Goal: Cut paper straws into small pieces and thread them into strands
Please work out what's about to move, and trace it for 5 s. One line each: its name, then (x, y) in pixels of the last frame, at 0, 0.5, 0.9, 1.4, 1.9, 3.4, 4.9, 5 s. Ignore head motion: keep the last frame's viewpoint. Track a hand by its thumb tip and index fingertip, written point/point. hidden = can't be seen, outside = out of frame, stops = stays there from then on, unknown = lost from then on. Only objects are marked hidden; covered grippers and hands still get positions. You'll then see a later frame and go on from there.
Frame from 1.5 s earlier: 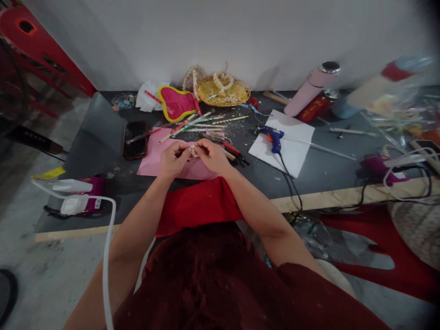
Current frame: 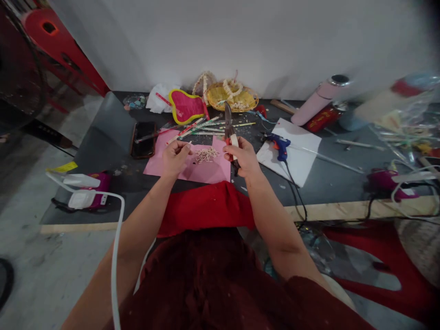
red-handled cutting shears: (231, 134) (223, 135) (211, 152) stops
short paper straw piece: (188, 144) (187, 140) (183, 135) (184, 139) (188, 144) (189, 147) stops
right hand: (224, 145)/(228, 141) (225, 157)/(218, 142) (219, 166)/(210, 154) (219, 166)/(209, 156) (220, 166)/(209, 156) (217, 163)/(212, 144) stops

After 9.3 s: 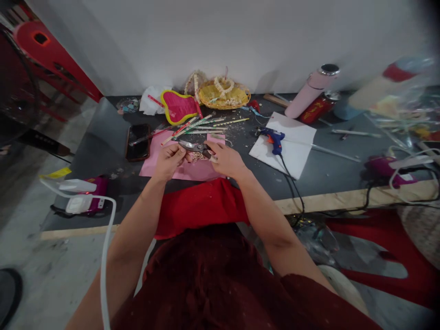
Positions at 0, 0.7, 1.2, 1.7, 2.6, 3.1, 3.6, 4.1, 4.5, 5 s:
red-handled cutting shears: (205, 151) (206, 152) (206, 150) (205, 151) (207, 150) (226, 143) (232, 150) stops
short paper straw piece: (183, 147) (183, 146) (184, 147) (182, 147) (171, 138) (188, 147) (197, 152) (197, 152) (197, 153) (190, 148)
left hand: (187, 148)/(188, 154) (188, 148)/(189, 154) (189, 148)/(190, 154) (186, 149)/(189, 153) (170, 138)/(178, 146) (191, 150)/(193, 151) (196, 155)/(198, 154) (196, 155)/(199, 155) (196, 154)/(198, 153) (190, 150)/(193, 148)
right hand: (213, 160)/(205, 143) (212, 159)/(205, 145) (214, 161)/(205, 142) (212, 161)/(204, 144) (210, 157)/(207, 141) (224, 150)/(231, 137) (200, 151)/(199, 160) (200, 151)/(201, 159) (202, 150)/(203, 157) (210, 150)/(207, 149)

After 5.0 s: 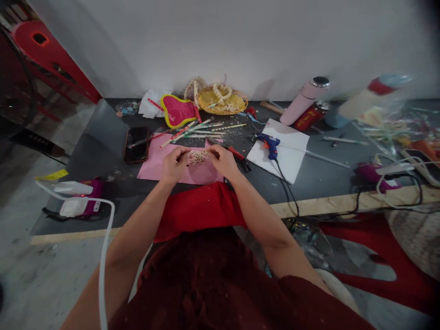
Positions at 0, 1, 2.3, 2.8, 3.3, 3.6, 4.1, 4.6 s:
short paper straw piece: (189, 151) (187, 153) (186, 154) (187, 153) (189, 154) (190, 153) (197, 156) (197, 155)
left hand: (189, 154)/(192, 151) (188, 155)/(190, 153) (188, 156)/(191, 154) (188, 155)/(190, 154) (188, 157)/(192, 155) (189, 156)/(192, 155) (195, 159)/(195, 157) (198, 159)/(196, 158)
right hand: (209, 154)/(206, 153) (205, 164)/(204, 163) (204, 160)/(200, 159) (202, 162)/(200, 159) (200, 163)/(197, 160) (204, 156)/(199, 156) stops

